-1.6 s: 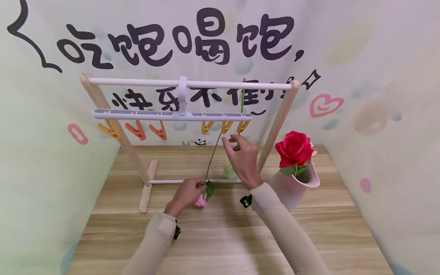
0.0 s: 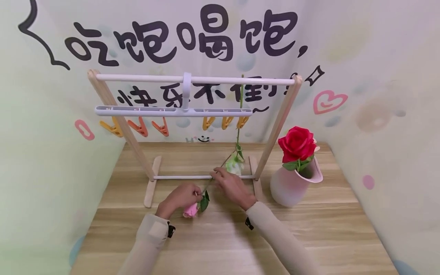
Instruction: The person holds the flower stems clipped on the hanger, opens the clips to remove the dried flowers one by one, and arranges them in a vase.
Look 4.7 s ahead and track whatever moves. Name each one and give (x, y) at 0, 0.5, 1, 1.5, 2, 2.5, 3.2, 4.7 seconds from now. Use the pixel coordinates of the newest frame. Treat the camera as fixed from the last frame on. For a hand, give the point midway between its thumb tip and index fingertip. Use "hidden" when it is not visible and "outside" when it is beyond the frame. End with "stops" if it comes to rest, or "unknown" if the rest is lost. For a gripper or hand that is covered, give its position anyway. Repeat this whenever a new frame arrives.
pink rose with stem: (202, 196) (201, 200) (197, 200) (200, 195) (198, 190) (212, 166) (319, 119) (326, 125)
left hand: (200, 200) (199, 203) (198, 186) (190, 175) (192, 175) (195, 175) (200, 173) (212, 166)
right hand: (212, 179) (211, 186) (213, 187) (215, 187) (214, 184) (226, 175) (300, 143) (315, 142)

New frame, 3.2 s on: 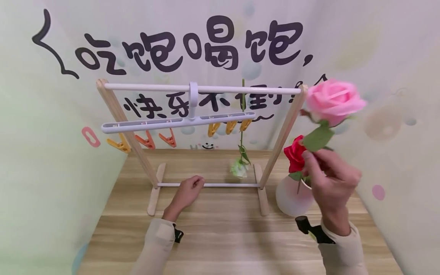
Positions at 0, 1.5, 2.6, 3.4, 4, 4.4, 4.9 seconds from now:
pink rose with stem: (326, 128) (333, 133) (333, 149) (329, 152) (326, 154) (325, 155) (324, 157)
left hand: (204, 180) (216, 173) (233, 158) (241, 156) (243, 158) (241, 160) (242, 162)
right hand: (307, 152) (322, 150) (318, 167) (314, 171) (311, 175) (310, 176) (315, 178)

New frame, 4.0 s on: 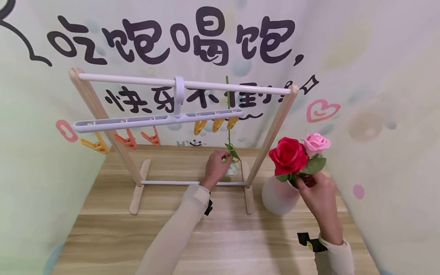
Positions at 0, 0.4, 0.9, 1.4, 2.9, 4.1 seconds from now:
pale green rose with stem: (232, 154) (230, 155) (230, 157) (231, 158) (230, 161) (213, 182)
left hand: (231, 157) (229, 159) (230, 161) (230, 162) (230, 165) (210, 186)
right hand: (298, 175) (298, 177) (302, 179) (306, 174) (235, 124) (237, 122)

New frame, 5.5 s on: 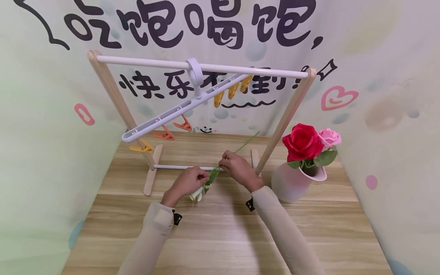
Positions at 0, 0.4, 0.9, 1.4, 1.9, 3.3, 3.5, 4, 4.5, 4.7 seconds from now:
pale green rose with stem: (212, 177) (209, 179) (208, 179) (210, 170) (233, 153) (421, 117) (423, 115) (407, 98) (385, 105) (375, 112)
left hand: (208, 180) (204, 181) (192, 164) (192, 170) (204, 170) (233, 175) (239, 174) (257, 172) (273, 165) (279, 163)
right hand: (219, 166) (218, 169) (221, 168) (227, 165) (242, 156) (381, 130) (388, 125) (368, 123) (353, 128) (347, 132)

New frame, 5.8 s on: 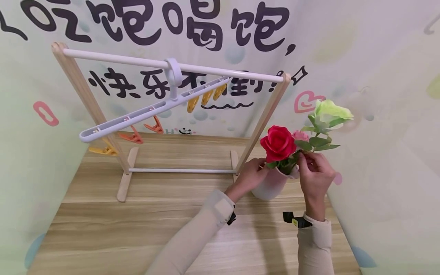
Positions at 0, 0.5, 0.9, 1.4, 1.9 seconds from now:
pale green rose with stem: (318, 137) (306, 145) (310, 150) (311, 154) hidden
right hand: (301, 153) (294, 164) (294, 169) (293, 171) unknown

